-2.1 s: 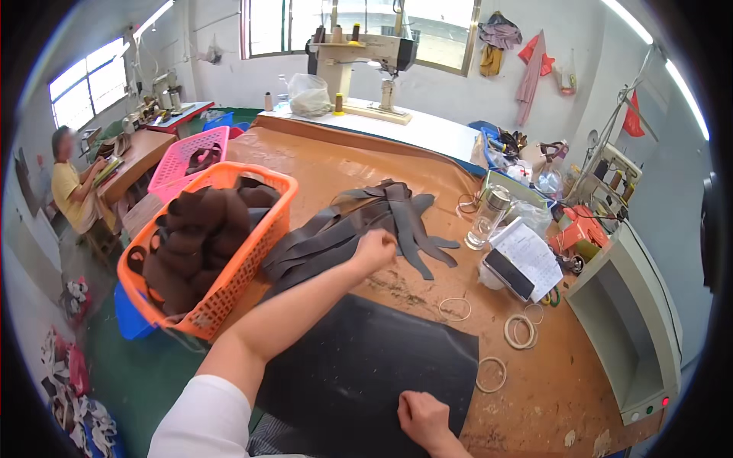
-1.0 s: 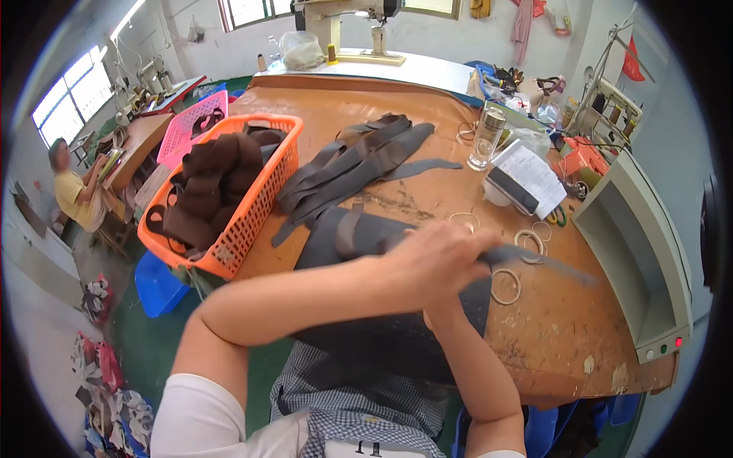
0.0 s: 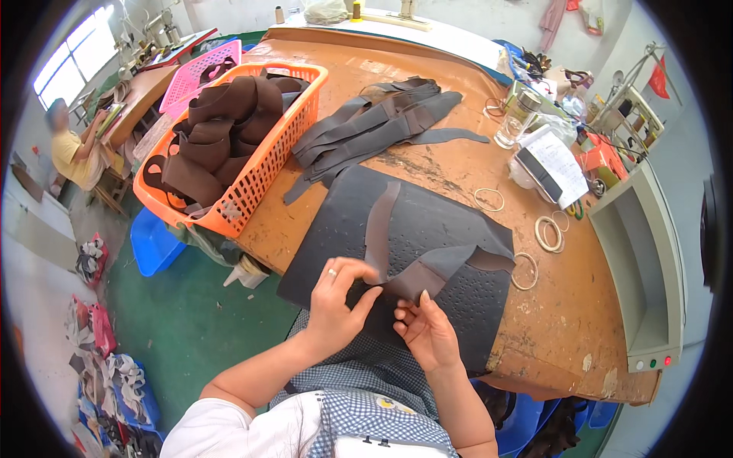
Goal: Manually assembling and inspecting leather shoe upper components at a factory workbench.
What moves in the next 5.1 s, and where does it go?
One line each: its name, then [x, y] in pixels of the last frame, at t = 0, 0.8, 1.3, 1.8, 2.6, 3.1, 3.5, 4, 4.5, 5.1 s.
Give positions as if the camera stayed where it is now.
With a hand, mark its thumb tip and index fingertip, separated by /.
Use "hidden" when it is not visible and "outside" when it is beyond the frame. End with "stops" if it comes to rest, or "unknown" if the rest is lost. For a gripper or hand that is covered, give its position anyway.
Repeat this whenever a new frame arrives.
brown and grey leather strip: [419, 278] [403, 286] [400, 279] [405, 282] [465, 295] [466, 297] [491, 316] [497, 328] [530, 324] [480, 315]
brown leather shoe upper loop: hidden hidden hidden hidden [264, 84] [290, 90] [334, 6] [401, 137] [425, 220] [424, 215]
left hand: [378, 283]/[373, 271] [378, 302]/[382, 305] [383, 294]/[379, 294] [379, 288]/[372, 299] [212, 113]/[222, 91] [286, 89]/[291, 77] outside [421, 101]/[413, 106] [342, 246]/[359, 245] [422, 262]/[420, 233]
right hand: [427, 293]/[407, 295] [391, 308]/[391, 292] [391, 299]/[393, 282] [389, 302]/[391, 288] [454, 298]/[459, 284] [453, 303]/[455, 291] [475, 320]/[481, 309] [485, 333]/[494, 321] [519, 328]/[531, 314] [452, 331]/[459, 316]

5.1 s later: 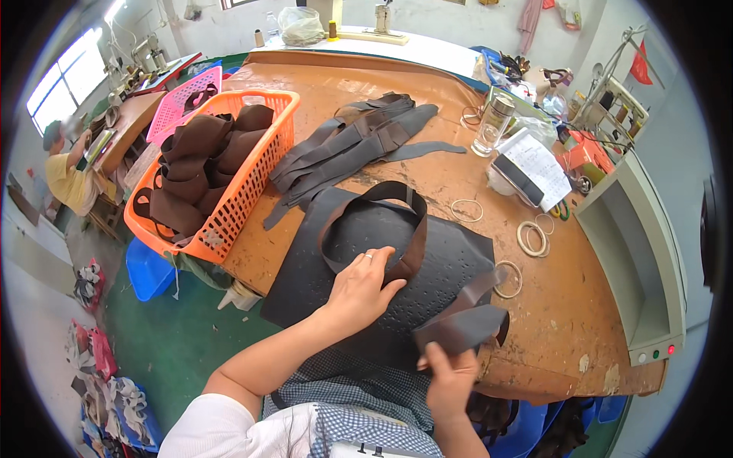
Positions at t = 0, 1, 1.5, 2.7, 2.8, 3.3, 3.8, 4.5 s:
brown and grey leather strip: [458, 329] [485, 365] [388, 233] [396, 283] [398, 283] [396, 283] [394, 282] [385, 282]
brown leather shoe upper loop: [395, 235] [370, 253] [395, 271] [421, 316] [422, 317] [420, 318] [420, 316] [426, 319]
left hand: [397, 280]/[393, 252] [346, 285]/[350, 273] [349, 291]/[367, 264] [387, 336]/[394, 310] [388, 336]/[393, 313] [386, 336]/[391, 315] [382, 332]/[384, 320] [372, 339]/[372, 326]
right hand: [430, 345]/[437, 331] [473, 396]/[484, 362] [382, 291]/[378, 275] [414, 330]/[411, 311] [415, 329]/[412, 311] [416, 325]/[409, 310] [404, 332]/[405, 314] [405, 346]/[423, 313]

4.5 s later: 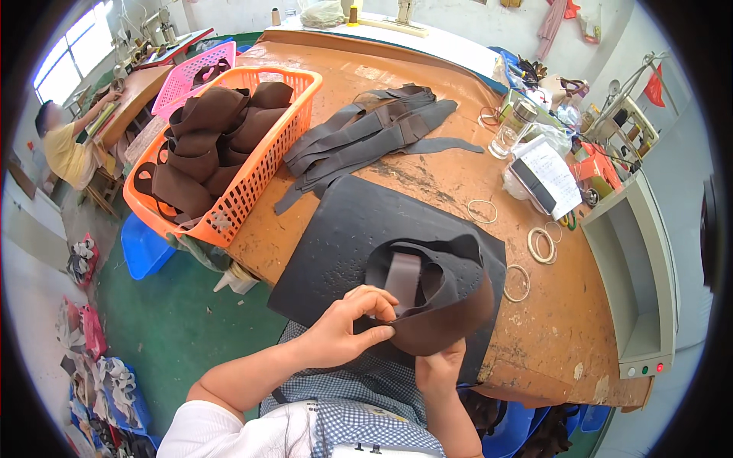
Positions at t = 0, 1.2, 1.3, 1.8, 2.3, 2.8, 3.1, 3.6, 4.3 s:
brown and grey leather strip: [404, 278] [360, 271] [352, 272] [351, 279] [347, 284] [336, 288] [345, 289] stops
brown leather shoe upper loop: [444, 318] [423, 309] [414, 315] [410, 324] [415, 318] [411, 329] [406, 326] [404, 330] [410, 317]
right hand: [421, 344]/[439, 311] [393, 329]/[403, 309] [418, 314]/[423, 294] [427, 316]/[432, 297] [400, 322]/[414, 298] [427, 319]/[434, 309] [406, 327]/[414, 321] [419, 323]/[429, 319] [408, 311]/[423, 303]

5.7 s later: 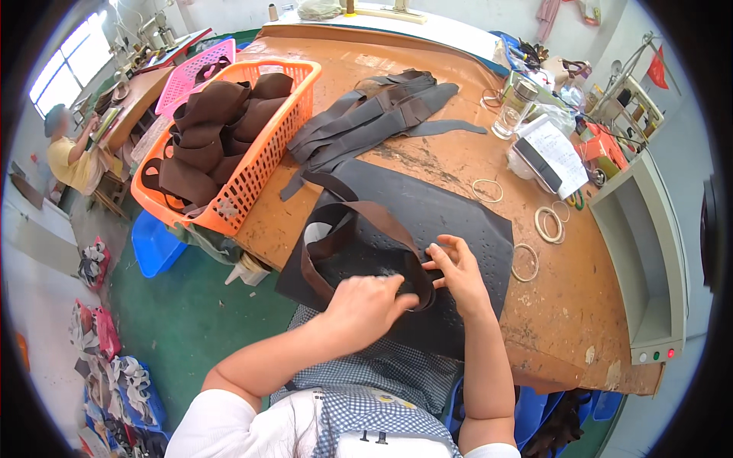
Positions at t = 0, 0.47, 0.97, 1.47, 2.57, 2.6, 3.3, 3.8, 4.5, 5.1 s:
brown and grey leather strip: [341, 235] [343, 236] [422, 272] [417, 280] [351, 220] [348, 220] [344, 225] [337, 230] [343, 233] [343, 235]
brown leather shoe upper loop: [389, 235] [393, 224] [402, 295] [431, 243] [411, 272] [408, 271] [404, 257] [403, 249] [406, 243] [396, 237]
left hand: [409, 305]/[396, 283] [408, 270]/[409, 237] [395, 246]/[402, 243] [398, 302]/[395, 269] [388, 290]/[389, 282] [386, 289]/[387, 283] [365, 296]/[368, 291] [370, 292]/[372, 283] stops
right hand: [433, 245]/[437, 239] [420, 244]/[427, 227] [461, 255]/[436, 249] [429, 289]/[430, 273] [432, 300]/[425, 268] [425, 301]/[420, 268] [396, 276]/[406, 260] [398, 277]/[409, 260] [404, 275]/[416, 259] [395, 272]/[402, 260]

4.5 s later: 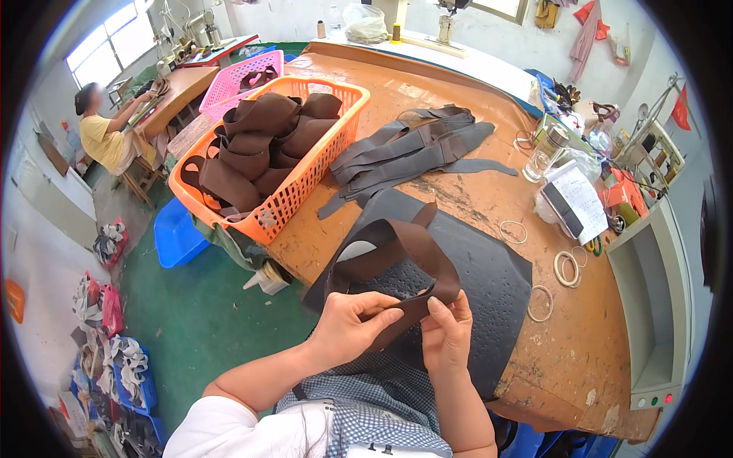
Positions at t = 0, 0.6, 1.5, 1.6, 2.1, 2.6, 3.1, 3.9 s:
brown and grey leather strip: [378, 259] [378, 260] [382, 265] [383, 265] [379, 265] [371, 265] [356, 270] [369, 268]
brown leather shoe upper loop: [435, 275] [426, 268] [428, 267] [428, 266] [425, 265] [416, 266] [401, 274] [419, 267]
left hand: [398, 314]/[399, 305] [400, 313]/[400, 305] [398, 314]/[405, 299] [399, 315]/[406, 299] [402, 311]/[405, 302] [404, 302]/[407, 304] [400, 299]/[404, 305] [404, 321]/[405, 315]
right hand: [430, 304]/[442, 290] [422, 300]/[429, 290] [421, 300]/[431, 294] [420, 301]/[432, 291] [423, 301]/[429, 290] [415, 307]/[419, 294] [409, 316]/[413, 303] [418, 305]/[423, 292]

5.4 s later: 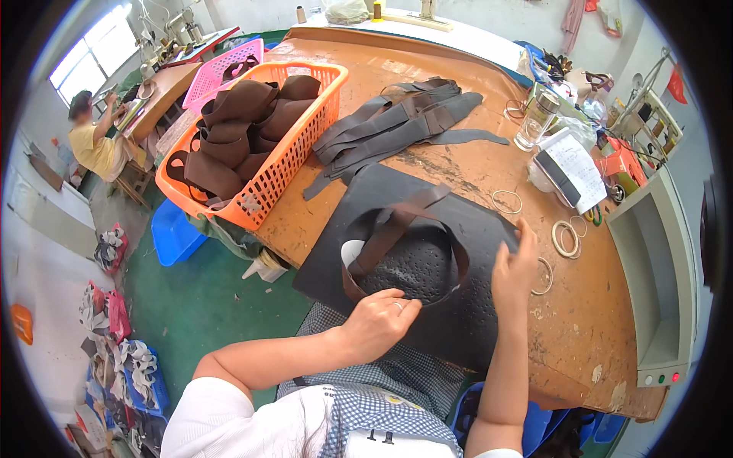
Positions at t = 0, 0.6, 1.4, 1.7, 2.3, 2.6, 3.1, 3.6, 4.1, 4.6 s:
brown and grey leather strip: [384, 238] [398, 243] [456, 294] [450, 276] [437, 267] [431, 276] stops
brown leather shoe upper loop: [441, 269] [452, 270] [443, 269] [430, 257] [405, 261] [404, 247] [393, 258] [395, 257] [401, 262] [402, 259]
left hand: [403, 318]/[417, 301] [354, 283]/[359, 271] [420, 307]/[421, 295] [411, 295]/[414, 268] [386, 288]/[411, 292] [398, 307]/[404, 297] [397, 308]/[402, 294] [403, 304]/[407, 291] stops
right hand: [511, 243]/[521, 223] [385, 312]/[397, 297] [424, 339]/[438, 328] [421, 333]/[440, 318] [416, 329]/[436, 304] [406, 339]/[415, 329] [403, 332]/[413, 330] [415, 326]/[421, 332] [425, 325]/[430, 322] [425, 327]/[428, 324]

